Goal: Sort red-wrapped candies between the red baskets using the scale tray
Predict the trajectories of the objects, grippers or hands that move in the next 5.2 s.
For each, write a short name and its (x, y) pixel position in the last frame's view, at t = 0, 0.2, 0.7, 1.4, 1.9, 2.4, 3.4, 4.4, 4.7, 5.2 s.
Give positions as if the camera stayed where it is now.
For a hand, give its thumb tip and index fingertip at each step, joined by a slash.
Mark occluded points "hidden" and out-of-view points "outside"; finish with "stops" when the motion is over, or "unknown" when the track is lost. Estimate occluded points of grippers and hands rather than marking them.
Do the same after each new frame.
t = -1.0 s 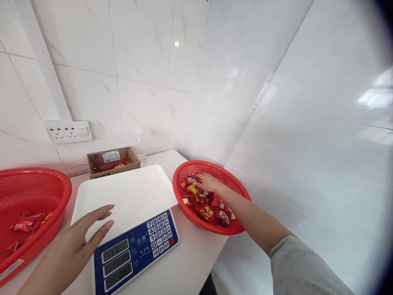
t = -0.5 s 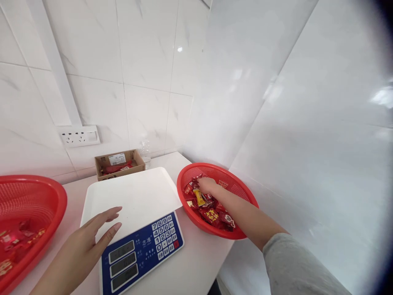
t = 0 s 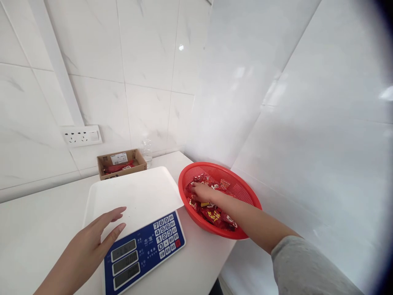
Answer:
small orange-red candy: hidden hidden (163, 177) (143, 196) (143, 196) (143, 196) (143, 196) (143, 196) (143, 196) (135, 188)
dark red packet with white label: hidden hidden (173, 182) (152, 190) stops
red packet with gold pattern: hidden hidden hidden hidden hidden hidden (154, 192) (150, 200) (145, 205) (137, 200)
yellow wrapped candy: (204, 204) (204, 204) (204, 204) (204, 204) (204, 204) (189, 211) (153, 227) (104, 217) (107, 215) (108, 215)
plain red square packet: hidden hidden hidden hidden hidden hidden (142, 205) (103, 208) stops
left hand: (120, 222)/(123, 211) (121, 222)/(123, 211) (121, 223)/(124, 210) (121, 224)/(125, 211) (120, 224)/(123, 211) (123, 223)/(126, 212) (139, 225)/(140, 200) (107, 208)/(113, 206) stops
right hand: (190, 196)/(189, 193) (194, 186)/(196, 183) (162, 179)/(165, 179) (179, 175)/(176, 172) (191, 194)/(190, 188) (191, 213)/(185, 203) (143, 199)/(146, 185) (153, 199)/(155, 197) (146, 215)/(142, 213) (140, 199)/(134, 189)

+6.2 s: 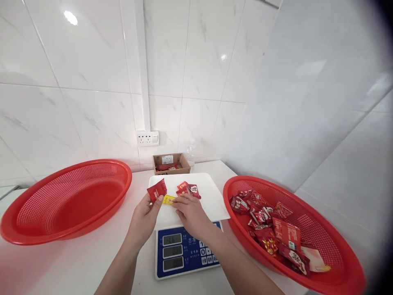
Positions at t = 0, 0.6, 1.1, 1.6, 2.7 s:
red packet with gold pattern: (182, 193) (182, 193) (182, 193) (182, 193) (186, 207)
yellow wrapped candy: (170, 200) (179, 191) (176, 190) stops
plain red square packet: (157, 190) (158, 191) (159, 191) (171, 204) (170, 203)
left hand: (164, 194)/(164, 190) (165, 194)/(164, 191) (165, 195)/(165, 192) (174, 207)/(172, 215) (169, 212)/(174, 205)
right hand: (178, 211)/(168, 208) (185, 201)/(182, 190) (173, 201)/(176, 182) (185, 191)/(176, 189) (192, 209)/(183, 201)

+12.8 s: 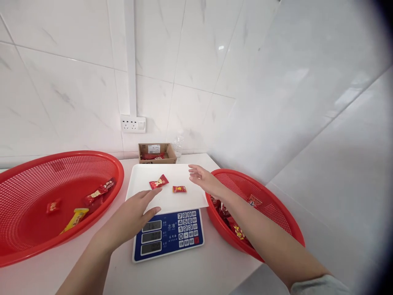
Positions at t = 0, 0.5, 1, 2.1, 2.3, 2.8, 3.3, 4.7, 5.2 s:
red polka-dot candy packet: hidden hidden hidden hidden hidden (226, 187) (215, 173) (167, 194) (166, 194)
red packet with black character: hidden hidden hidden hidden hidden (235, 184) (232, 176) (186, 194) (179, 181)
left hand: (158, 204)/(161, 188) (159, 205)/(160, 188) (158, 205)/(160, 188) (157, 207)/(159, 191) (157, 209)/(160, 191) (156, 208)/(159, 191) (180, 212)/(180, 191) (156, 196)/(161, 195) (156, 196)/(160, 190)
right hand: (190, 177)/(189, 166) (242, 192)/(242, 190) (241, 197)/(242, 194) (228, 187)/(228, 186) (222, 189)/(223, 188) (231, 183)/(232, 181) (221, 178)/(224, 171) (189, 197)/(182, 186) (184, 184)/(179, 174)

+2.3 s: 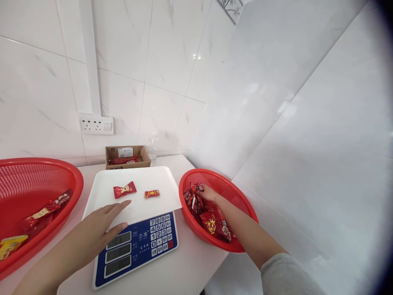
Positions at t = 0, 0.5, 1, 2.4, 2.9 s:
red polka-dot candy packet: hidden (200, 187) (187, 174) (136, 202) (136, 202)
red packet with black character: hidden (208, 183) (201, 176) (158, 199) (151, 186)
left hand: (125, 220)/(129, 200) (124, 220)/(128, 200) (148, 221)/(150, 197) (123, 206)/(130, 204) (124, 205)/(129, 198)
right hand: (196, 189)/(197, 187) (204, 182)/(205, 180) (192, 179)/(195, 172) (161, 202)/(155, 191) (157, 189)/(152, 178)

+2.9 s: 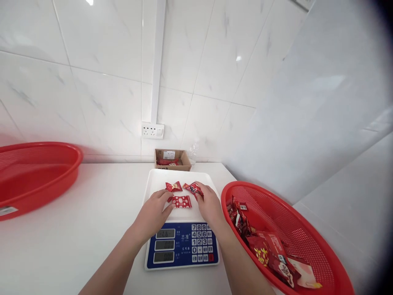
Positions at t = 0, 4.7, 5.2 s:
red candy with cream-gold print: (174, 187) (174, 187) (187, 183)
red packet with black character: (193, 189) (199, 197) (199, 197)
left hand: (171, 202)/(175, 196) (143, 176)/(143, 174) (186, 186)/(186, 183)

